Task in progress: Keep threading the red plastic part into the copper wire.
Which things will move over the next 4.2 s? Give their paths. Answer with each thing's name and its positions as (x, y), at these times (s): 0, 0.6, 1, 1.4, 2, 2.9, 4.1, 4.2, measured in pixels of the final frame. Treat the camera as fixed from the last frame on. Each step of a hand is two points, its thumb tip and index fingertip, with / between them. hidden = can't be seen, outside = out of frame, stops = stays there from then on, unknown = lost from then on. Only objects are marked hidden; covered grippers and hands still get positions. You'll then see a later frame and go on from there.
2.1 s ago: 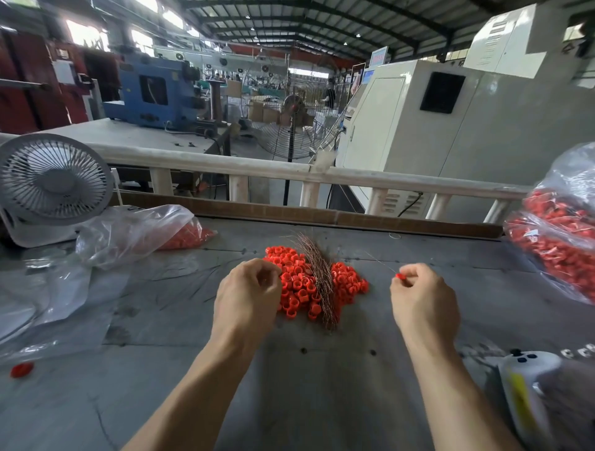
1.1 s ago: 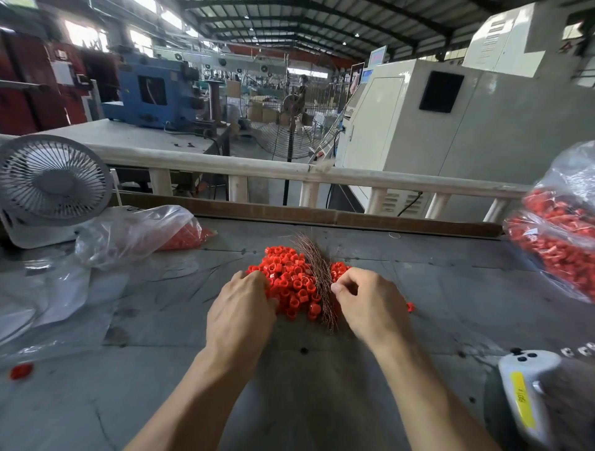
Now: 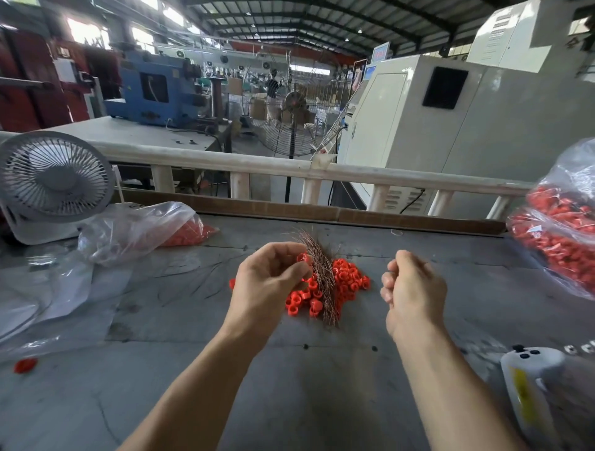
thin copper wire: (395, 258) (337, 258) (314, 261) (313, 262) (315, 264) (318, 266) (311, 261) (311, 261)
right hand: (399, 259)/(398, 261) (345, 258)/(340, 247) (318, 261)/(316, 261) (319, 259)/(316, 260) (318, 262)/(316, 266) (321, 264)/(318, 269) (375, 262)/(375, 276) (365, 280)/(367, 290)

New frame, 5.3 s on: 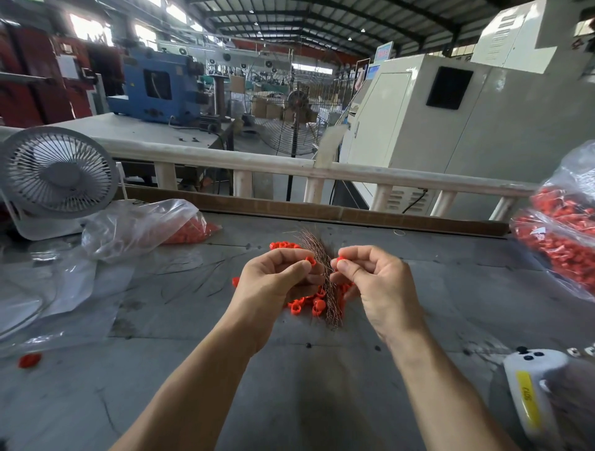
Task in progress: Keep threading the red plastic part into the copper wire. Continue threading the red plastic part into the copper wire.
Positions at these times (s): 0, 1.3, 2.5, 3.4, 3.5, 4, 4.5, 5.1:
red plastic cap: (311, 261) (314, 261) (310, 259) (312, 259) (310, 258) (328, 258) (401, 284) hidden
thin copper wire: (318, 262) (316, 262) (309, 260) (307, 254) (305, 253) (306, 240) (388, 273) hidden
small red plastic plug: (340, 259) (318, 260) (311, 258) (312, 258) (311, 257) (329, 257) (402, 283) hidden
left hand: (306, 266)/(310, 261) (314, 266)/(318, 258) (305, 258)/(312, 262) (306, 259)/(313, 268) (301, 259)/(309, 266) (301, 264)/(315, 265) (271, 274)/(274, 269) (278, 282)/(274, 271)
right hand: (338, 263)/(339, 255) (320, 264)/(317, 257) (318, 266)/(315, 258) (317, 259)/(316, 259) (312, 259)/(312, 257) (322, 260)/(325, 256) (404, 287)/(402, 280) (362, 275)/(362, 272)

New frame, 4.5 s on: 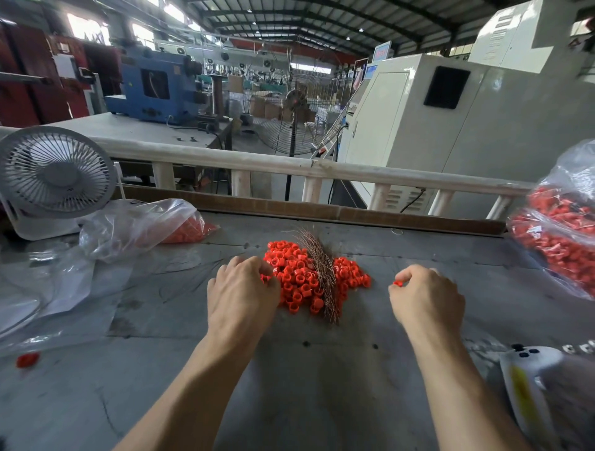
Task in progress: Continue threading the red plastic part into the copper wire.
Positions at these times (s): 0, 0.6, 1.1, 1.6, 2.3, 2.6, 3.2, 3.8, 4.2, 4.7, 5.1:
red plastic cap: (399, 283) hidden hidden hidden (400, 302) stops
small red plastic plug: (400, 282) hidden hidden hidden (400, 301) stops
red plastic cap: hidden hidden (294, 296) (292, 284) (275, 251) (271, 248) (296, 243) (308, 249) (308, 249) (314, 254) (309, 251)
thin copper wire: hidden hidden (330, 284) (350, 244) (318, 271) (308, 245) (326, 245) (321, 248) (316, 249) stops
left hand: (269, 273)/(272, 268) (277, 280)/(272, 270) (308, 293)/(298, 283) (299, 283)/(294, 279) (302, 242)/(302, 243) (296, 239)/(299, 239) (298, 252)/(298, 238) (305, 258)/(309, 241) (312, 258)/(308, 243) (311, 264)/(316, 245) (312, 262)/(310, 248)
right hand: (401, 285)/(399, 279) (360, 274)/(360, 271) (333, 276)/(340, 286) (352, 247)/(358, 246) (334, 262)/(321, 235) (319, 260)/(308, 242) (336, 248)/(333, 245) (329, 250)/(328, 247) (318, 254)/(317, 255) (323, 253)/(323, 256) (321, 256)/(321, 260)

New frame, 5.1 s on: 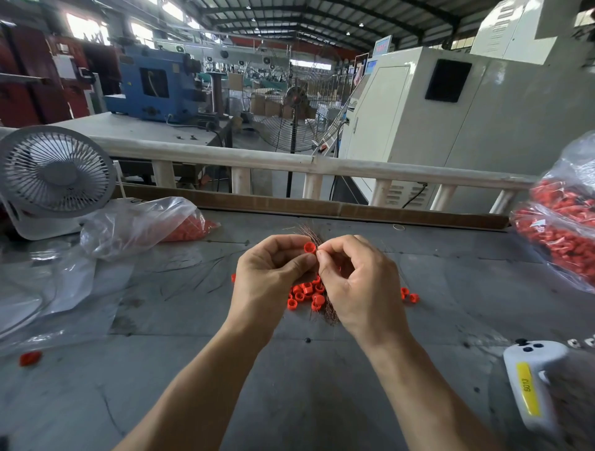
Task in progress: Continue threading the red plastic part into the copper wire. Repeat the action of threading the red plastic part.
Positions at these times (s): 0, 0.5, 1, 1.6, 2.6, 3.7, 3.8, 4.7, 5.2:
red plastic cap: (310, 247) (315, 248) (311, 251) (311, 232) (279, 244) (290, 247) (290, 247) (308, 255) (311, 258)
thin copper wire: (317, 249) (321, 249) (319, 252) (321, 235) (288, 246) (297, 250) (298, 249) (313, 257) (312, 260)
small red plastic plug: hidden hidden hidden hidden hidden (349, 283) (350, 275) (321, 254) (313, 257)
left hand: (313, 258)/(310, 244) (305, 254)/(312, 241) (302, 256)/(312, 243) (305, 236)/(314, 233) (274, 249)/(279, 243) (284, 252)/(289, 247) (284, 250)/(289, 246) (304, 259)/(307, 251) (311, 262)/(313, 255)
right hand: (321, 252)/(322, 256) (325, 252)/(326, 256) (329, 253)/(319, 252) (326, 249)/(319, 227) (351, 284)/(344, 275) (345, 281)/(354, 282) (347, 276)/(353, 278) (321, 260)/(322, 254) (316, 264)/(315, 258)

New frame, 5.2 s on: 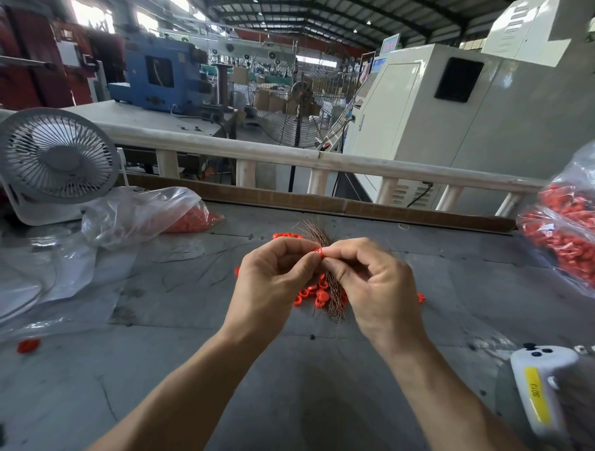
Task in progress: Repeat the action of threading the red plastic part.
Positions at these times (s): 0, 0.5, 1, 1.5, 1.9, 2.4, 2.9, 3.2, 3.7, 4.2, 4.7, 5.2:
red plastic cap: (319, 253) (318, 255) (319, 254) (316, 250) (312, 254) (307, 265) (354, 254) (398, 284) (403, 289) (408, 294) stops
thin copper wire: (320, 255) (319, 257) (318, 256) (315, 253) (309, 252) (302, 254) (340, 244) (390, 270) hidden hidden hidden hidden
small red plastic plug: (322, 252) (319, 254) (320, 253) (317, 249) (313, 253) (308, 264) (355, 253) (399, 283) (403, 288) (408, 293) stops
thin copper wire: hidden hidden hidden hidden hidden hidden hidden hidden hidden (340, 266) (338, 258) (297, 273)
left hand: (319, 257)/(321, 250) (314, 257)/(320, 257) (310, 251)/(320, 258) (306, 247)/(318, 257) (303, 246)/(313, 252) (298, 249)/(296, 246) (291, 249)/(297, 240) (285, 265)/(290, 263) (277, 275)/(268, 263) (285, 280)/(284, 263) (292, 265)/(296, 273) (279, 243)/(296, 265)
right hand: (324, 259)/(323, 253) (319, 258)/(323, 254) (320, 255)/(326, 255) (320, 248)/(325, 250) (309, 258)/(316, 248) (306, 272)/(302, 256) (349, 257)/(352, 247) (395, 283)/(398, 281) (357, 275)/(361, 275) (343, 261)/(346, 273) (344, 253)/(348, 264) (304, 273)/(311, 283)

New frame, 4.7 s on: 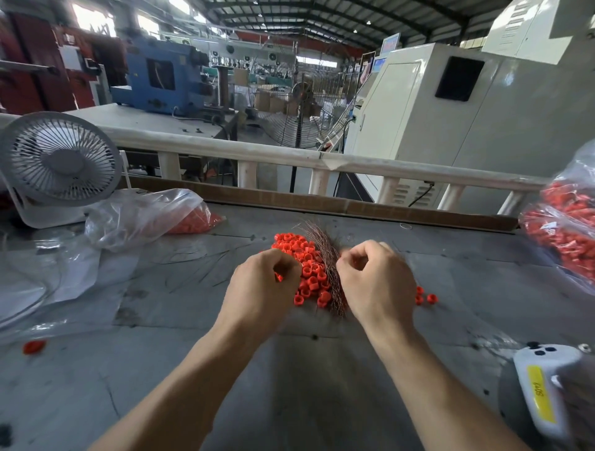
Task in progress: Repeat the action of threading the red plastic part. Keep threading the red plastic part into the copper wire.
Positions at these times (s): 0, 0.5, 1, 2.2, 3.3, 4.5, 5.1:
red plastic cap: (278, 276) (277, 277) hidden hidden (312, 257) (319, 253) (322, 257)
thin copper wire: (339, 259) (299, 274) (367, 251) (348, 270) (330, 253) stops
left hand: (294, 265)/(298, 273) (281, 243)/(298, 265) (284, 247)/(283, 262) (280, 259)/(265, 277) (315, 268)/(316, 250) (317, 266)/(318, 248) (313, 262)/(319, 246)
right hand: (346, 253)/(349, 264) (306, 273)/(313, 283) (370, 250)/(368, 260) (339, 256)/(328, 252) (334, 253)/(333, 255) (329, 257)/(329, 262) (333, 258)/(331, 264)

